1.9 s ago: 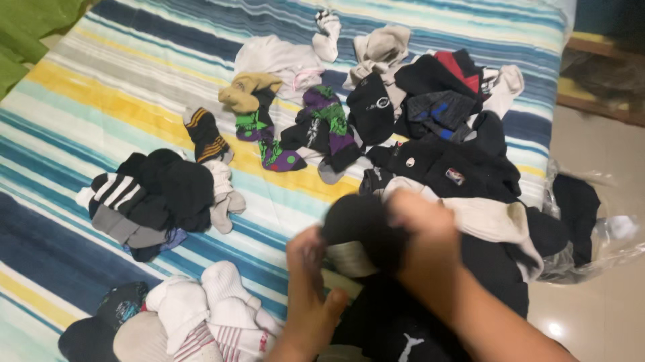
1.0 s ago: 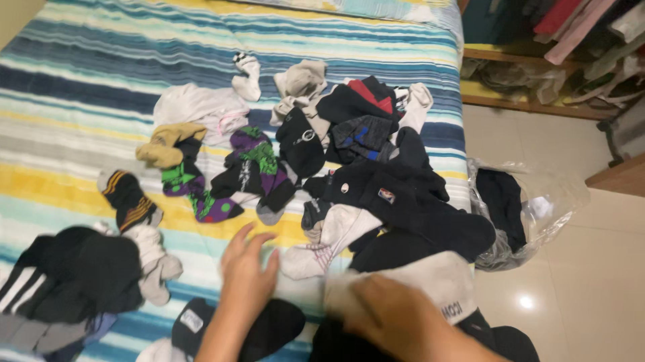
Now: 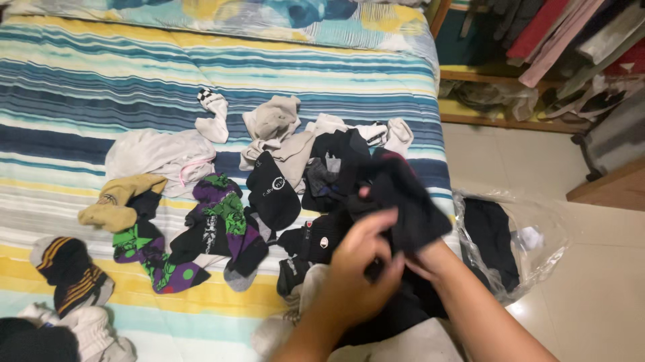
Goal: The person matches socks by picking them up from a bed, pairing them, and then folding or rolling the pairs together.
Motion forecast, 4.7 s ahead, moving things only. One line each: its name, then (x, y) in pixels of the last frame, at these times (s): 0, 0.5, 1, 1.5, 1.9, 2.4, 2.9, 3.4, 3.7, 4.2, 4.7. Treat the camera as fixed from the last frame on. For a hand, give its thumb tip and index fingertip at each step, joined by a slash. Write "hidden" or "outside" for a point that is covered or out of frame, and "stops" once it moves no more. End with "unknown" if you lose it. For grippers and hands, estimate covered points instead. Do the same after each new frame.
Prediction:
black NBA logo sock: (398, 206) (397, 248) (445, 287) (410, 265) (388, 260) (444, 268) (459, 291) (465, 297) (521, 263) (507, 252) outside
black NBA logo sock: (402, 272) (402, 272) (402, 272) (395, 265) (390, 260) (385, 255) (442, 291) (465, 299) (522, 265) (507, 253) outside
left hand: (394, 258)/(379, 257) (339, 272)/(332, 254) (328, 330)/(329, 325) (327, 272)/(345, 270) (350, 247)/(349, 238) (369, 248)/(353, 235) (440, 325)/(441, 264) (428, 267)/(412, 261) (502, 321)/(465, 317) (480, 361)/(447, 359) outside
right hand: (396, 217)/(378, 200) (450, 230)/(437, 221) (588, 284)/(576, 262) (492, 329)/(491, 308) (375, 244)/(376, 222) (461, 250)/(448, 231) (449, 288)/(439, 251) (496, 344)/(554, 349) (512, 233)/(529, 260) (502, 249)/(516, 247) (358, 361)/(355, 337)

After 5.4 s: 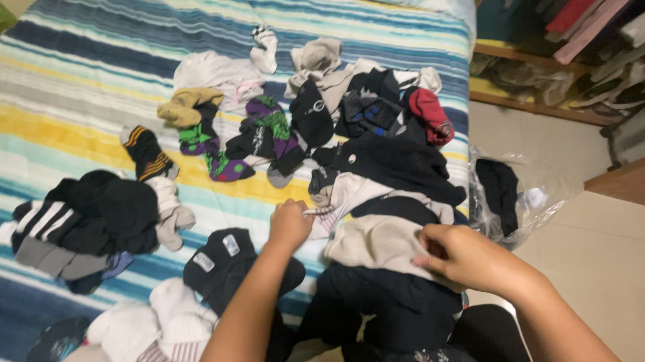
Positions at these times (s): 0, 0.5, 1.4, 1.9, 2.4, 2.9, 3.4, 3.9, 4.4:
white sock with red stripes: (348, 198) (360, 153) (382, 131) stops
black Champion logo sock: (393, 166) (393, 165) (392, 164) (380, 139) (394, 151) (377, 151) (360, 150) stops
gray sock with blue marks: (371, 114) (371, 114) (371, 114) (371, 114) (371, 114) (387, 138) (451, 83) (417, 152) (374, 175)
left hand: (310, 216)/(303, 208) (364, 126)/(361, 125) (350, 165)/(336, 163) (324, 123)/(314, 117) (328, 147)/(322, 140) (350, 137)/(351, 122) (377, 108)/(372, 107) (340, 161)/(339, 163) (325, 176)/(318, 178)
right hand: (415, 257)/(431, 249) (391, 190)/(381, 160) (425, 151)/(429, 143) (425, 176)/(422, 164) (440, 131)/(442, 126) (373, 133)/(367, 130) (526, 35)/(506, 42) (512, 109)/(505, 116) (383, 112)/(380, 107)

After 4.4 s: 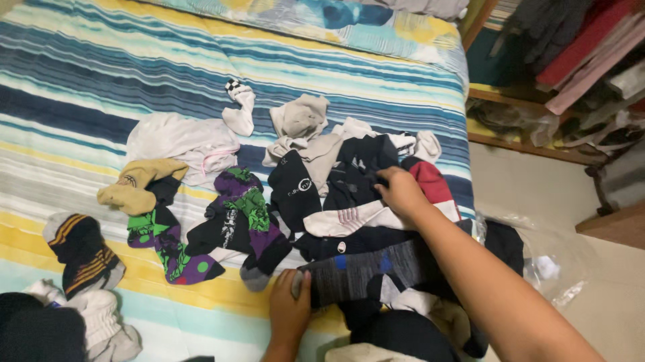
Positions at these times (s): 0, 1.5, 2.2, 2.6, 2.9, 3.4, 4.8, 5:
gray sock with blue marks: (368, 271) hidden hidden (339, 296) stops
plain charcoal sock: (375, 161) (466, 282) (442, 286) (607, 356) outside outside (412, 258) (402, 260)
left hand: (308, 274)/(300, 274) (356, 314)/(368, 303) (345, 299)/(335, 275) outside outside outside/(350, 348) outside (339, 244)/(335, 243)
right hand: (376, 189)/(372, 181) (550, 255)/(539, 241) (538, 262)/(533, 248) outside outside outside (498, 258)/(495, 248) (462, 266)/(465, 253)

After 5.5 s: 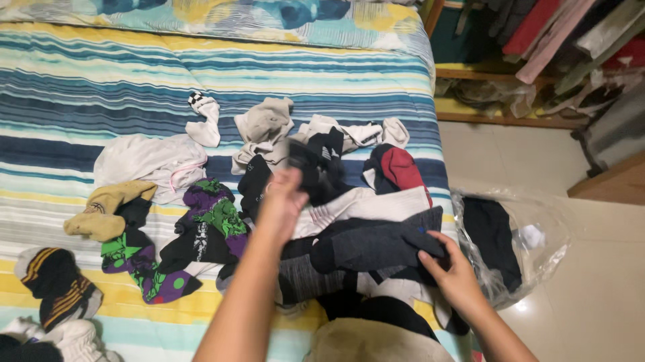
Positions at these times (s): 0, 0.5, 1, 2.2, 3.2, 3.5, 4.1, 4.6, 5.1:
plain charcoal sock: (375, 242) (397, 230) (424, 216) stops
black sock with gray heel and toe: (314, 173) (395, 235) (411, 292) outside (359, 273) (344, 265) hidden hidden (327, 275)
black sock with white circle logo: (256, 183) (256, 183) (256, 183) (256, 183) (256, 183) (269, 186) (385, 256) (377, 251) (369, 247)
left hand: (295, 169)/(293, 168) (360, 208)/(370, 185) (280, 286)/(270, 250) outside (286, 258)/(279, 247) (268, 193)/(248, 202) (354, 302)/(331, 223) (318, 264)/(312, 247) (347, 138)/(360, 116)
right hand: (419, 256)/(426, 234) (391, 295)/(390, 238) (613, 308)/(589, 291) outside (411, 241)/(405, 212) (373, 232)/(372, 213) (402, 297)/(396, 280) (428, 243)/(420, 241) (397, 249)/(404, 246)

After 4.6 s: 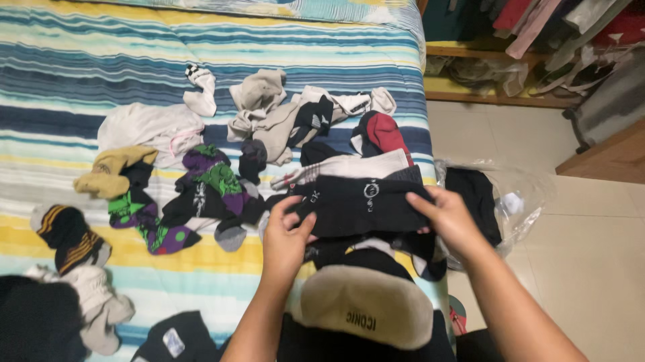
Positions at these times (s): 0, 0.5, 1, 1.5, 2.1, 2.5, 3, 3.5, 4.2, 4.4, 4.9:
black sock with white circle logo: (365, 204) (360, 208) (359, 208) (337, 196) stops
white sock with checkered cuff: (350, 104) (355, 103) (309, 91) (387, 241) (356, 245) (354, 218) (356, 228) (334, 215) (469, 222) (463, 234) (466, 230)
white sock with checkered cuff: (200, 90) (200, 90) (200, 90) (200, 90) (200, 90) (200, 90) (193, 80) (289, 108) (337, 201) (373, 215) (385, 222)
left hand: (313, 215)/(308, 201) (341, 110)/(353, 90) (322, 46)/(327, 61) (406, 242)/(412, 199) (291, 264)/(302, 277) (305, 214)/(296, 218) (198, 109)/(192, 103) (274, 78)/(282, 84) (211, 203)/(228, 210) (305, 217)/(297, 207) (432, 212)/(409, 200)
right hand: (411, 198)/(405, 198) (386, 211)/(392, 208) (390, 209)/(394, 209) (422, 197)/(420, 168) (456, 193)/(437, 186) (412, 165)/(411, 151) (377, 184)/(377, 179) (358, 156)/(348, 153) (483, 175)/(467, 171) (479, 175)/(457, 176) (460, 181)/(449, 166)

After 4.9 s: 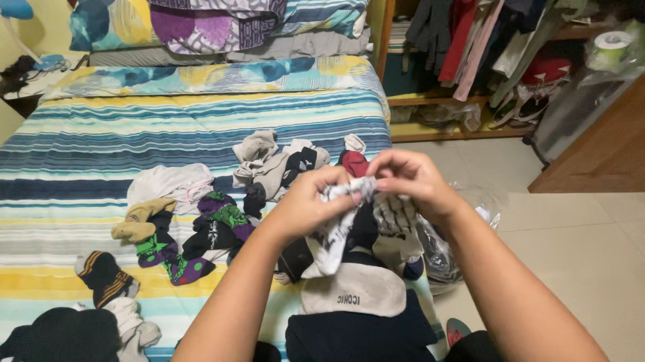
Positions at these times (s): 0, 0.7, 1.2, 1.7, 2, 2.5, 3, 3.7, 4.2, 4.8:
white sock with checkered cuff: (396, 221) (340, 215) (355, 245) (335, 257) (364, 240) (308, 224) (116, 329) (58, 347) stops
white sock with checkered cuff: (338, 221) (342, 216) (357, 245) (335, 257) (365, 240) (309, 224) (116, 329) (58, 347) stops
purple and green patterned sock: (227, 214) (227, 214) (227, 214) (227, 214) (227, 214) (227, 214) (227, 214) (227, 214) (234, 213) (293, 240)
left hand: (362, 207)/(349, 202) (338, 200)/(344, 164) (359, 261)/(333, 258) (332, 230)/(312, 243) (354, 282)/(330, 290) (294, 262)/(293, 251) (128, 308)/(86, 340) (182, 263)/(166, 247) (247, 224)/(232, 214) (288, 233)/(279, 220)
right hand: (381, 186)/(374, 177) (354, 198)/(358, 178) (393, 279)/(424, 268) (350, 282)/(370, 279) (371, 226)/(392, 237) (325, 221)/(338, 227) (290, 266)/(282, 258) (356, 228)/(354, 227) (341, 244)/(340, 233) (308, 221)/(309, 214)

